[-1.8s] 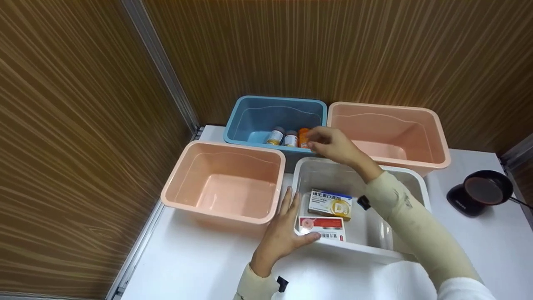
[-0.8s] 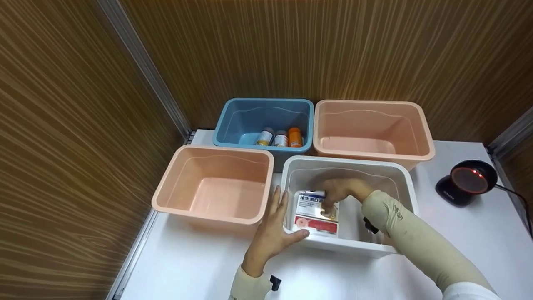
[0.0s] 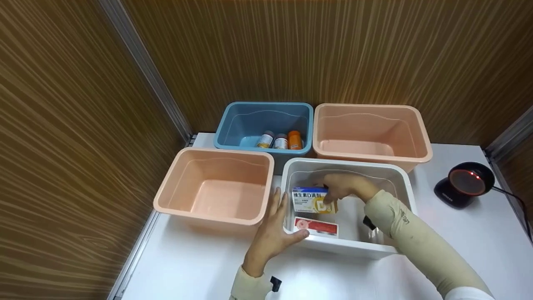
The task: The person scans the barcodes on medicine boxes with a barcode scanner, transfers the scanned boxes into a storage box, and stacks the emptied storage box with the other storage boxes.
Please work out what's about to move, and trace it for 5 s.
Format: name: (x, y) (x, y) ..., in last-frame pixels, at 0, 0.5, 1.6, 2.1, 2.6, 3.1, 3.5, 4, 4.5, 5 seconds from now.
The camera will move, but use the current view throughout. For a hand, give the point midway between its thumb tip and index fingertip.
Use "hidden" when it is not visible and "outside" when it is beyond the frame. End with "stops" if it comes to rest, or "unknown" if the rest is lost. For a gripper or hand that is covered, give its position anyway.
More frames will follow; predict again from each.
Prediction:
white, blue and yellow vitamin D box: (315, 200) (325, 172) (369, 181) (386, 172) (449, 164) (490, 183) (478, 203) (466, 215) (461, 222) hidden
right hand: (321, 194) (338, 167) (386, 164) (408, 156) (477, 159) (520, 181) (503, 199) (488, 211) (482, 216) unknown

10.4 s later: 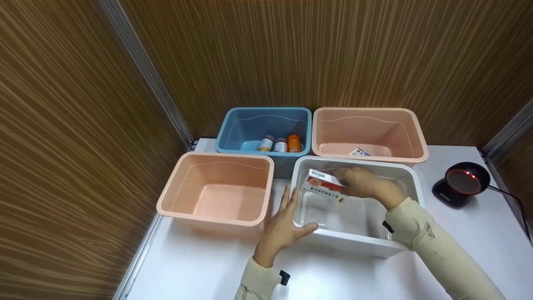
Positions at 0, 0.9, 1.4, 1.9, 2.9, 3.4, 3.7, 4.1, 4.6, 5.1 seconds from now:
red and white medicine box: (326, 185) (367, 169) (402, 161) (438, 151) (476, 185) (462, 213) (461, 215) (457, 223) (469, 198) (465, 148)
right hand: (341, 186) (382, 163) (425, 143) (464, 164) (500, 184) (485, 206) (481, 208) (473, 212) (491, 195) (487, 146)

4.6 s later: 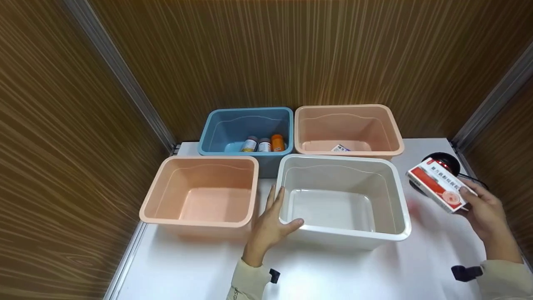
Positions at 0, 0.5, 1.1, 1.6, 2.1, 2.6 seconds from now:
red and white medicine box: (441, 185) (435, 139) (388, 108) (352, 112) (330, 119) (318, 121)
right hand: (461, 181) (455, 136) (401, 107) (362, 108) (338, 116) (326, 117)

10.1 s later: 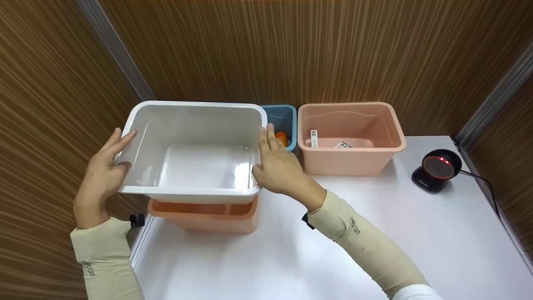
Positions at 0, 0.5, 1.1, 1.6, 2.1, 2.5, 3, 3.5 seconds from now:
white plastic storage box: (197, 152) (199, 159) (206, 169) (211, 175) (213, 180) (215, 182) stops
left hand: (136, 146) (141, 149) (153, 160) (163, 170) (167, 178) (170, 180) (174, 181) (175, 180)
right hand: (264, 144) (262, 152) (262, 158) (263, 163) (264, 169) (265, 173) stops

